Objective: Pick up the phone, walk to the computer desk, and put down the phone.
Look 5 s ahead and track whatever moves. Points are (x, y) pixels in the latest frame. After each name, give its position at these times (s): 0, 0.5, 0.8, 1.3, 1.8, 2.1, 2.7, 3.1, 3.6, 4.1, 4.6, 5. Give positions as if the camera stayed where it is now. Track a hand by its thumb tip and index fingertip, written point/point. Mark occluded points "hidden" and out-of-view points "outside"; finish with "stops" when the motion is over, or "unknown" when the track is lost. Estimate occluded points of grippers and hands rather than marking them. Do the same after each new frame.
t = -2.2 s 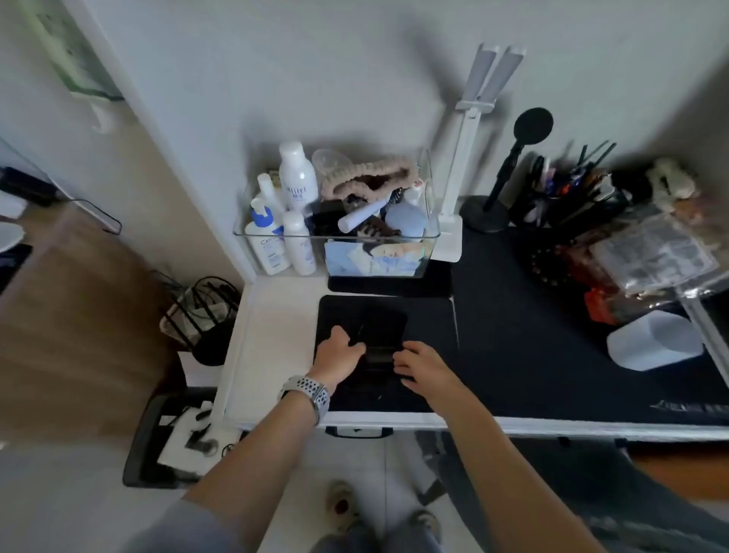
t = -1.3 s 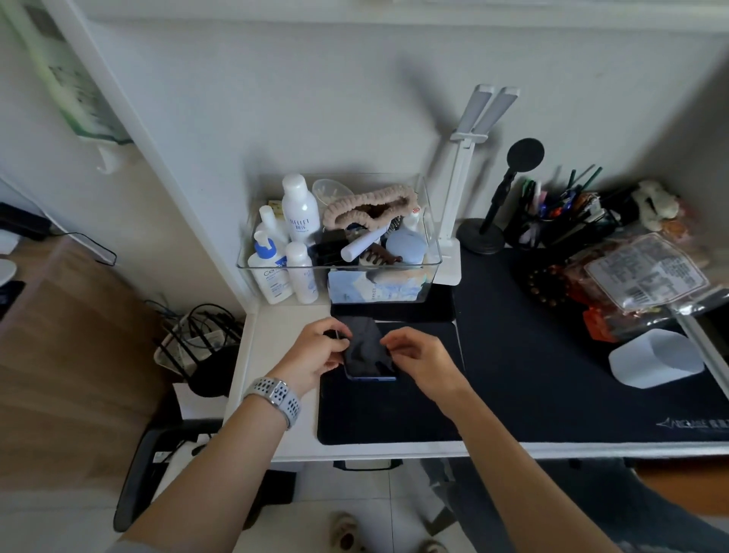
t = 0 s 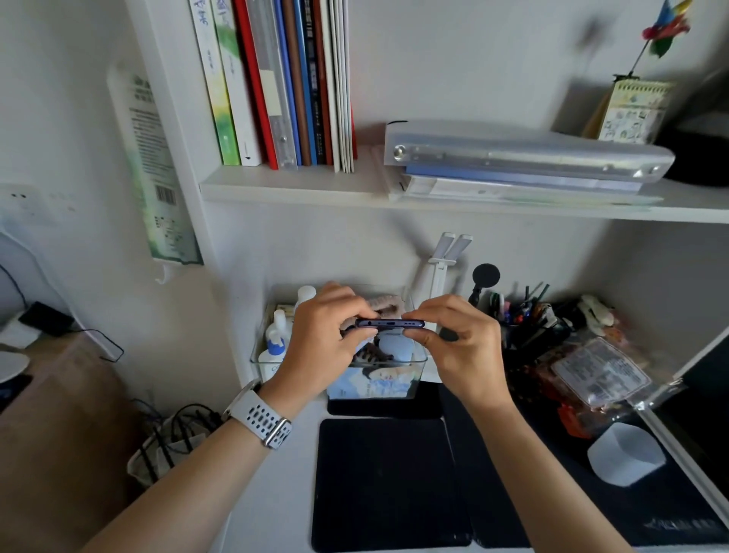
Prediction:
blue smartphone: (390, 324) (347, 315) (248, 324) outside hidden hidden hidden hidden hidden outside outside outside
left hand: (372, 328)/(371, 320) (327, 329)/(325, 321) (232, 342)/(228, 339) outside unknown
right hand: (406, 328)/(404, 314) (363, 319)/(359, 307) (274, 323)/(267, 313) outside unknown

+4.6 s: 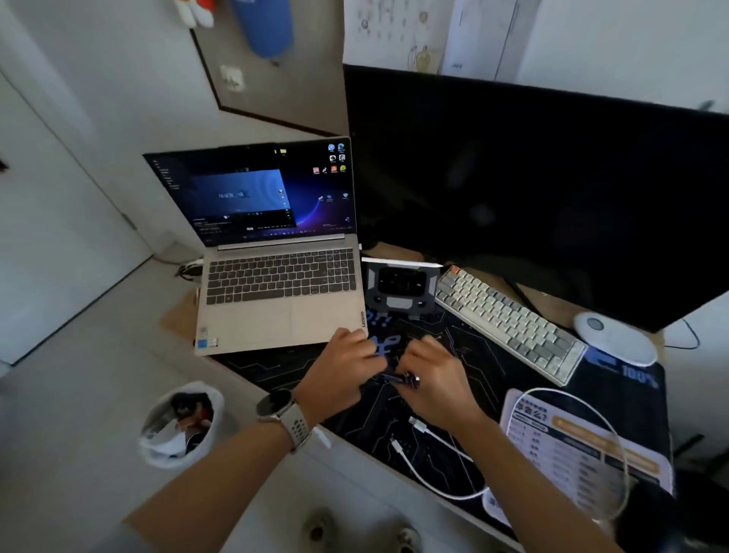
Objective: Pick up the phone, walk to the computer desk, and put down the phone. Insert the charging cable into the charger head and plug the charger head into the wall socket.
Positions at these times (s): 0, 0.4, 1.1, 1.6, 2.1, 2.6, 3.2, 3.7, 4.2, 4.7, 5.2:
blue smartphone: (391, 377) (363, 350) (360, 351) (364, 354) stops
white charger head: (424, 363) (424, 363) (424, 363) (424, 363) (427, 368) (442, 352) (443, 300) (440, 277) (468, 237) (480, 206) (461, 182)
white charging cable: (581, 405) (581, 405) (581, 405) (581, 405) (581, 405) (581, 405) (600, 423) (581, 404) (542, 367) (544, 364) (530, 355)
left hand: (346, 369)/(367, 374) (346, 380)/(363, 387) (343, 384)/(355, 399) (385, 350)/(402, 356) (404, 374)/(438, 351) (434, 368)/(440, 340) (432, 319)/(451, 283) (430, 296)/(445, 260) (459, 262)/(473, 219) (473, 232)/(488, 184) (456, 206)/(464, 154)
right hand: (394, 378)/(404, 377) (393, 400)/(390, 394) (385, 438)/(373, 424) (422, 416)/(413, 412) (429, 440)/(434, 421) (439, 441)/(435, 424) (435, 436)/(431, 427) (452, 379)/(454, 375) (533, 272)/(540, 264) (536, 213)/(542, 213) (541, 187)/(529, 194)

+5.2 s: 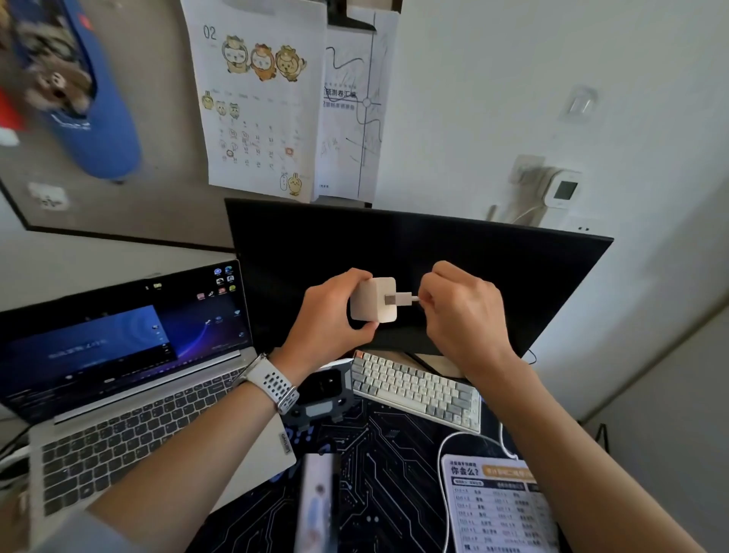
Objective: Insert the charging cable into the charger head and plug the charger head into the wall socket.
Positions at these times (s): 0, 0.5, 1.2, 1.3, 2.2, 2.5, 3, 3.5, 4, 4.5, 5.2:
white charger head: (375, 300) (366, 300) (381, 306) (384, 307) (389, 311) (394, 302) (406, 298) (440, 269) (560, 260) (701, 248) (682, 258)
white charging cable: (469, 434) (469, 433) (475, 438) (475, 438) (467, 440) (468, 440) (464, 440) (481, 454) (533, 445) (614, 415) (617, 405)
left hand: (376, 321)/(371, 276) (364, 323)/(360, 281) (379, 325)/(374, 283) (380, 325)/(376, 284) (398, 326)/(372, 264) (399, 333)/(394, 272) (412, 323)/(404, 262) (433, 271)/(434, 252) (533, 250)/(533, 246) (716, 252)/(689, 261) (688, 255)/(688, 271)
right hand: (442, 298)/(437, 307) (432, 308)/(424, 315) (442, 302)/(435, 313) (442, 305)/(434, 313) (389, 339)/(393, 289) (387, 332)/(396, 283) (390, 325)/(406, 277) (441, 290)/(455, 258) (565, 272)/(575, 258) (695, 264)/(716, 259) (677, 271)/(684, 270)

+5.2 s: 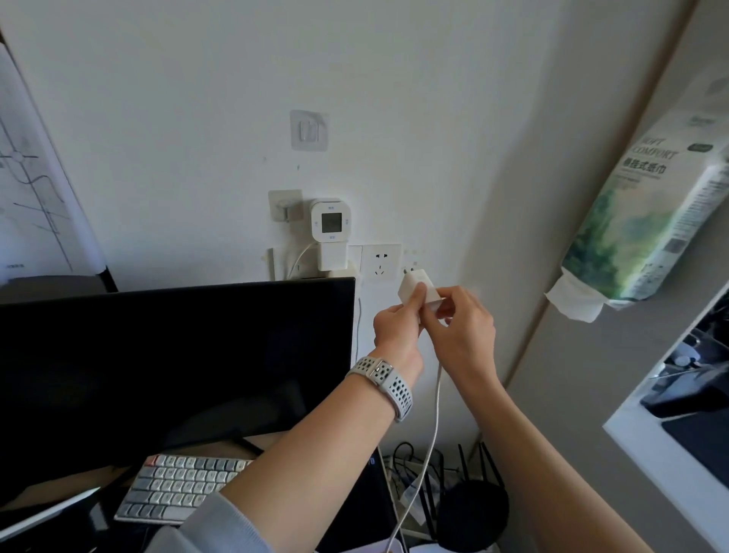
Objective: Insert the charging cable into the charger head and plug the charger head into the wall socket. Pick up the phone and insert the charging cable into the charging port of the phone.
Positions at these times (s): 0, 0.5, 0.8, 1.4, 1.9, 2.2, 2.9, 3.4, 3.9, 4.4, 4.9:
white charger head: (418, 290) (399, 280) (392, 269) (387, 266) (386, 264) (385, 265) (384, 258) (384, 255) (384, 256) stops
white charging cable: (428, 456) (401, 417) (403, 383) (398, 367) (400, 371) (397, 373) (402, 365) (406, 361) (401, 361) outside outside
left hand: (426, 285)/(430, 303) (409, 283)/(408, 288) (403, 272)/(411, 283) (395, 267)/(405, 278) (392, 267)/(398, 279) (392, 271)/(395, 282) (391, 262)/(396, 275) (388, 258)/(395, 273) (396, 264)/(400, 270) (408, 281)/(403, 282) (365, 323)/(366, 307)
right hand: (422, 303)/(430, 300) (407, 289)/(413, 290) (400, 275)/(406, 278) (392, 266)/(401, 270) (391, 266)/(402, 276) (390, 268)/(400, 278) (394, 266)/(403, 274) (390, 258)/(402, 268) (401, 262)/(402, 268) (410, 286)/(410, 268) (404, 326)/(399, 312)

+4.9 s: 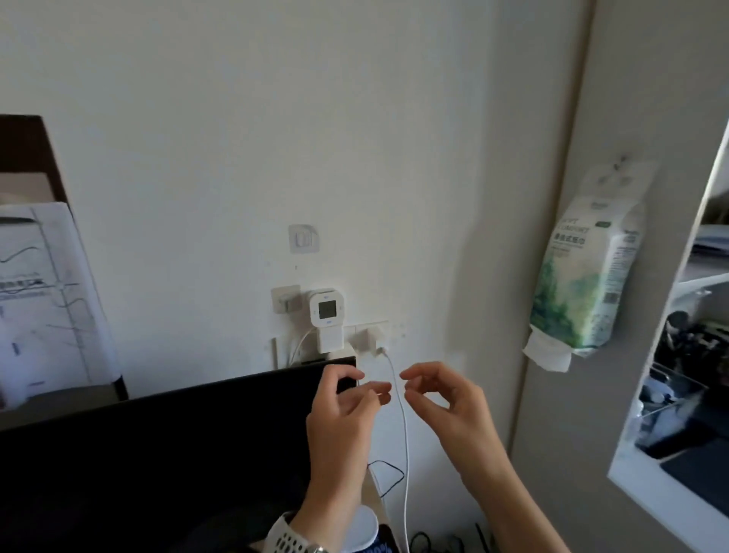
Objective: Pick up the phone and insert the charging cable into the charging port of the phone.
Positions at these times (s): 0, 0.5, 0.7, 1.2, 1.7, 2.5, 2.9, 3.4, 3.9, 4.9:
left hand: (373, 395)/(373, 381) outside outside outside outside outside outside outside outside outside
right hand: (404, 394)/(400, 381) outside outside outside outside outside outside outside outside outside

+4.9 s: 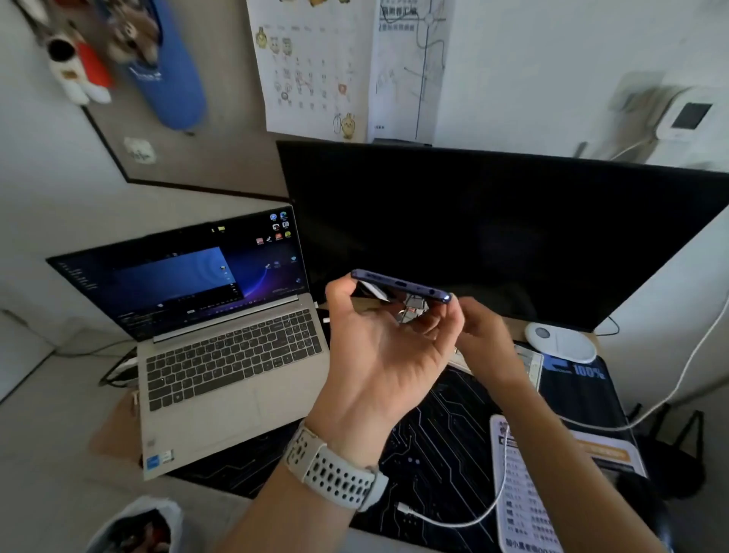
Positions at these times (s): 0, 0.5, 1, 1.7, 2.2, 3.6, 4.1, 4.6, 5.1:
blue smartphone: (400, 291) (434, 293) (417, 292) (425, 293) (410, 316) (406, 314) (429, 283) (419, 263) (389, 257)
white charging cable: (615, 429) (615, 429) (615, 429) (615, 429) (615, 429) (623, 401) (682, 352) (685, 331) (691, 413)
left hand: (374, 262)/(422, 282) (393, 249)/(433, 277) (407, 252)/(423, 277) (389, 244)/(442, 282) (380, 280)/(422, 316) (388, 280)/(429, 317) (416, 238)/(467, 264) (395, 218)/(446, 236) (366, 216)/(410, 233)
right hand: (441, 326)/(435, 313) (450, 331)/(447, 336) (456, 340)/(458, 347) (442, 348)/(436, 348) (434, 381)/(428, 377) (458, 338)/(460, 334) (531, 272)/(558, 252) (530, 265)/(544, 245) (464, 261)/(453, 251)

